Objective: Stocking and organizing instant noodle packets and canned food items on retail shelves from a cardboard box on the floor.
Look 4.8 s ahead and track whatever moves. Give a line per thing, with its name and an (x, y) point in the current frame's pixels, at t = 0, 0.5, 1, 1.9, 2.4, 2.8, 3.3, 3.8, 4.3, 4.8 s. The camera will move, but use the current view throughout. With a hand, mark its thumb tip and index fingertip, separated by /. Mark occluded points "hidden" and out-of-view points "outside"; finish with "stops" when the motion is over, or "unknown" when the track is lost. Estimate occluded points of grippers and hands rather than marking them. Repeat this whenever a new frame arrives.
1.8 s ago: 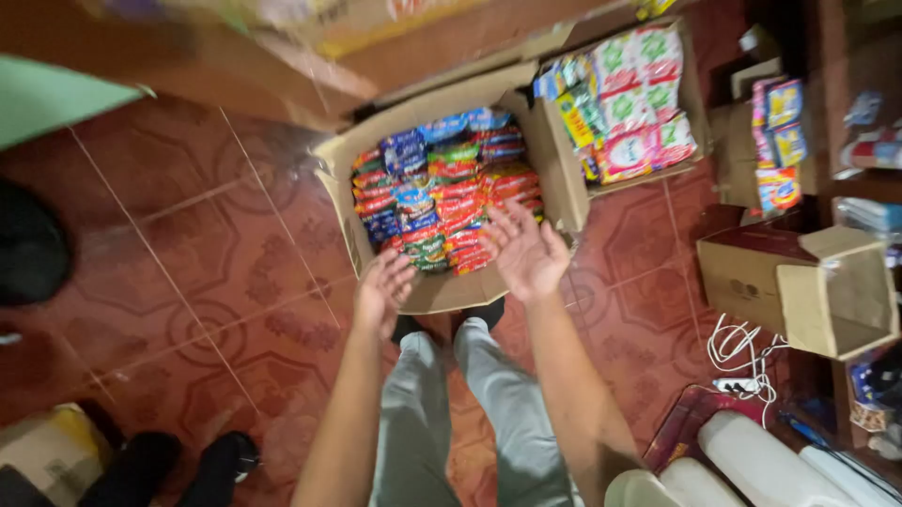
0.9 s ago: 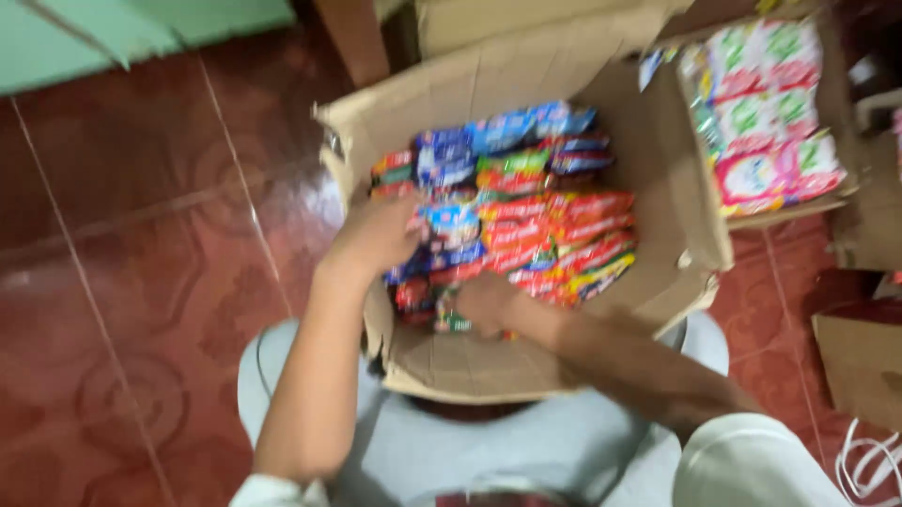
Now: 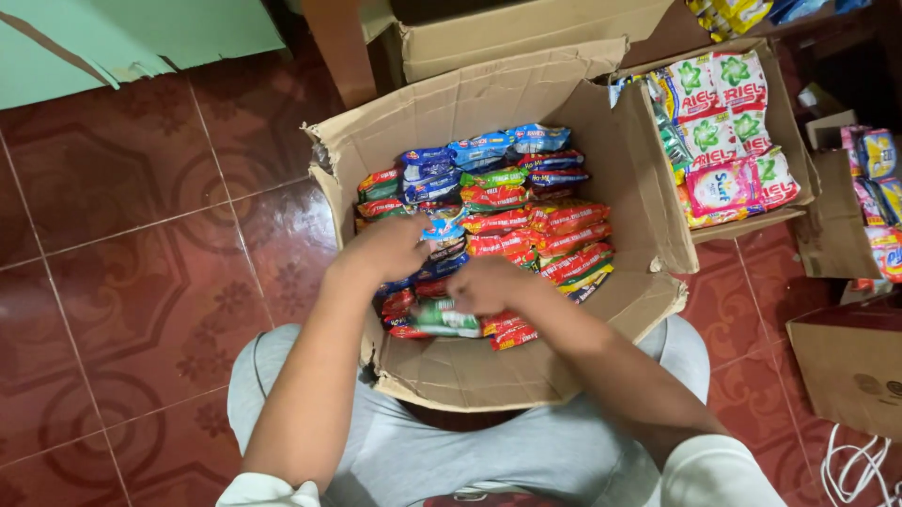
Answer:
green pancit canton noodle packet: (445, 317) (512, 227) (518, 179) (537, 175) (543, 184) (535, 174) (524, 164) (547, 219) (542, 171) (548, 183)
left hand: (431, 246)/(428, 229) (482, 239)/(475, 225) (479, 201)/(471, 186) (484, 177)/(495, 167) (498, 181)/(497, 184) (483, 167)/(480, 169) (514, 182)/(515, 166) (534, 225)/(518, 192) (490, 156)/(490, 165) (489, 169)/(487, 189)
right hand: (455, 309)/(466, 305) (544, 192)/(543, 194) (555, 153)/(553, 153) (585, 176)/(580, 159) (597, 150)/(566, 156) (593, 145)/(585, 166) (587, 159)/(562, 170) (551, 180)/(541, 179) (583, 151)/(563, 150) (610, 142)/(599, 160)

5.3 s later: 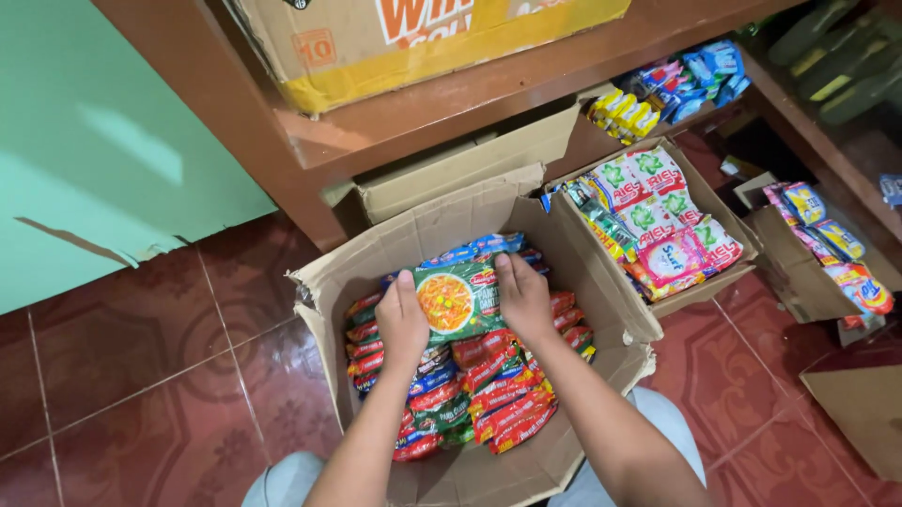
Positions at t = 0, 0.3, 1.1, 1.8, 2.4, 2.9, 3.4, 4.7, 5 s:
green pancit canton noodle packet: (458, 300) (456, 297) outside hidden hidden hidden hidden outside outside
left hand: (406, 272)/(417, 290) (398, 268)/(430, 277) (709, 168)/(838, 159) unknown
right hand: (500, 257)/(491, 263) (505, 255)/(483, 265) outside unknown

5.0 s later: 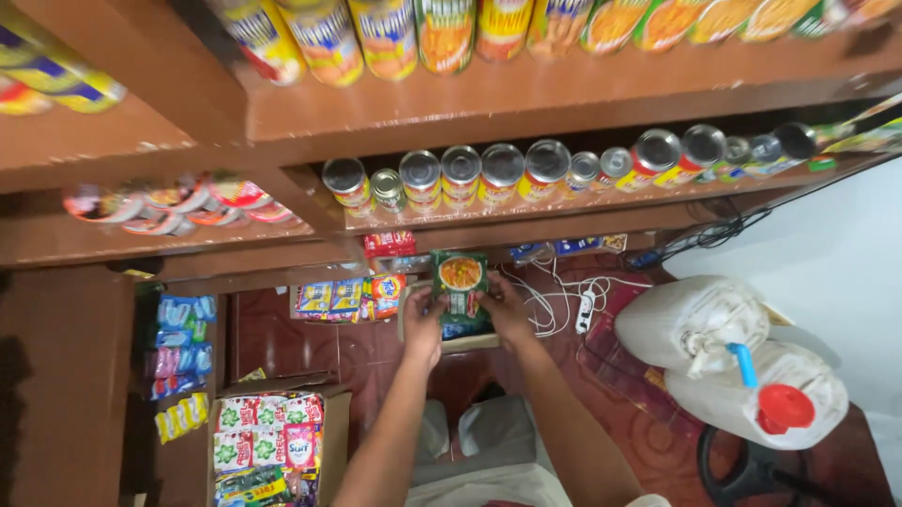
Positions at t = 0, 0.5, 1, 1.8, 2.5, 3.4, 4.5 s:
green pancit canton noodle packet: (459, 286) (443, 246) (442, 244) (439, 240) (438, 239) (439, 233) (422, 211)
left hand: (445, 299)/(434, 290) (448, 275)/(427, 252) (452, 300)/(442, 280) (446, 304)/(433, 278) (443, 305)/(429, 283) (447, 306)/(435, 285) (415, 283)/(426, 269)
right hand: (477, 294)/(481, 273) (458, 247)/(463, 232) (461, 249)/(466, 239) (447, 264)/(453, 241) (443, 263)/(452, 238) (441, 268)/(455, 238) (466, 291)/(454, 276)

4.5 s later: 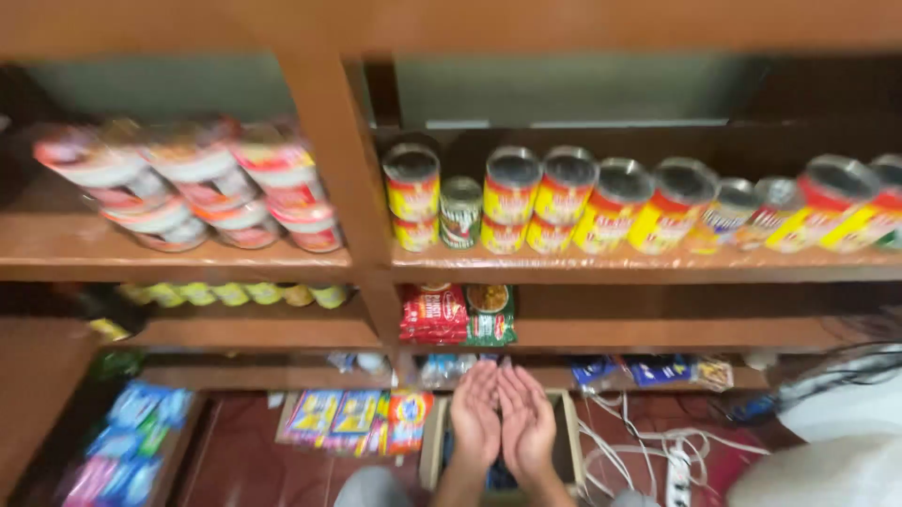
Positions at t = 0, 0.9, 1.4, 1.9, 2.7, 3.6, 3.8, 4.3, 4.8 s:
left hand: (464, 371)/(479, 355) (196, 413)/(302, 398) unknown
right hand: (538, 386)/(519, 366) (329, 338)/(290, 329) outside unknown

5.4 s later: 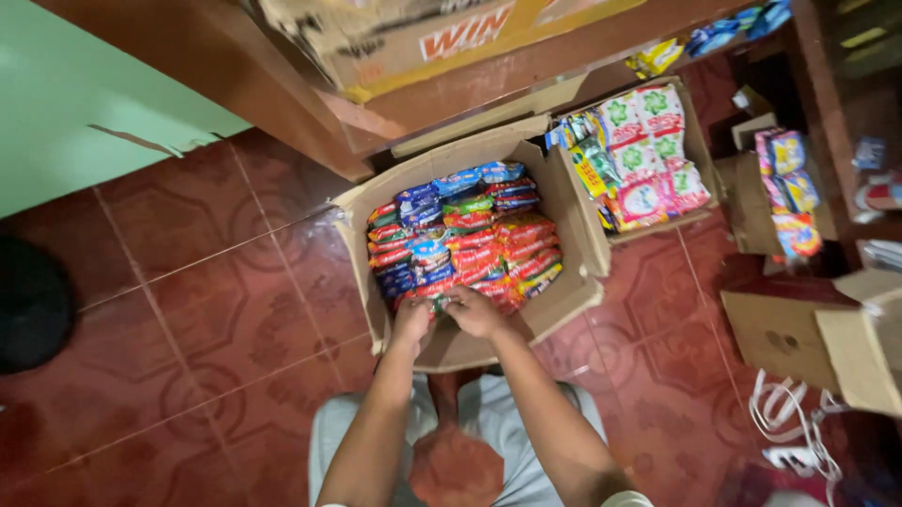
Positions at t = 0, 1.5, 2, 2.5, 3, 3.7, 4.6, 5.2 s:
green pancit canton noodle packet: (441, 303) (447, 236) (446, 244) (438, 248) (441, 251) (443, 257) (441, 262) (436, 262)
left hand: (431, 302)/(433, 300) (429, 265)/(421, 262) (417, 241)/(426, 241) (404, 236)/(414, 237) (404, 238)/(406, 245) (401, 240)/(409, 239) (405, 247)/(403, 257) (384, 243)/(409, 237)
right hand: (447, 300)/(446, 293) (456, 234)/(466, 227) (465, 227)/(478, 218) (469, 231)/(462, 232) (476, 233)/(478, 239) (483, 235)/(481, 234) (476, 240)/(479, 248) (465, 249)/(459, 238)

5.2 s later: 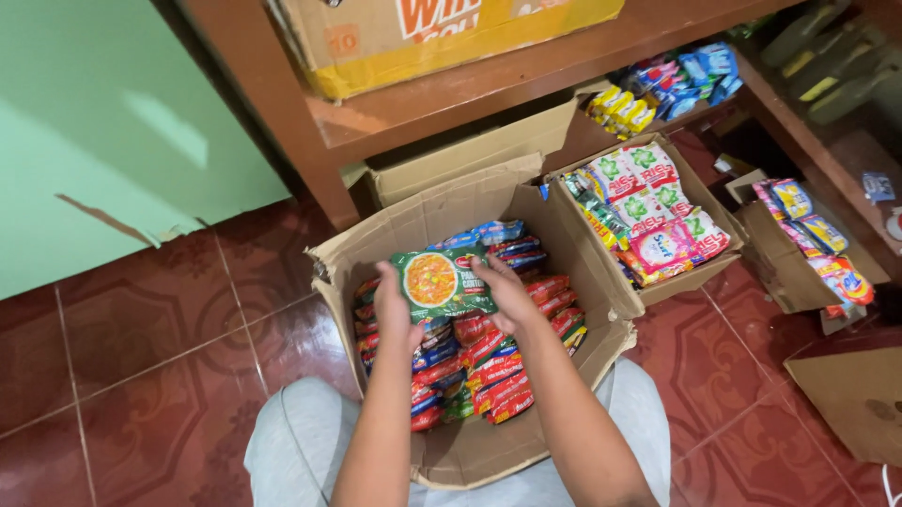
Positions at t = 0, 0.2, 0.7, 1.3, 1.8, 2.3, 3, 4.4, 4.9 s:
green pancit canton noodle packet: (444, 283) (443, 283) (476, 272) (641, 160) hidden hidden hidden hidden hidden
left hand: (382, 264)/(409, 260) (375, 269)/(424, 257) (389, 254)/(460, 226) (406, 35)/(615, 16) unknown
right hand: (476, 258)/(466, 254) (476, 258)/(468, 251) (527, 244)/(494, 241) (738, 132)/(681, 120) unknown

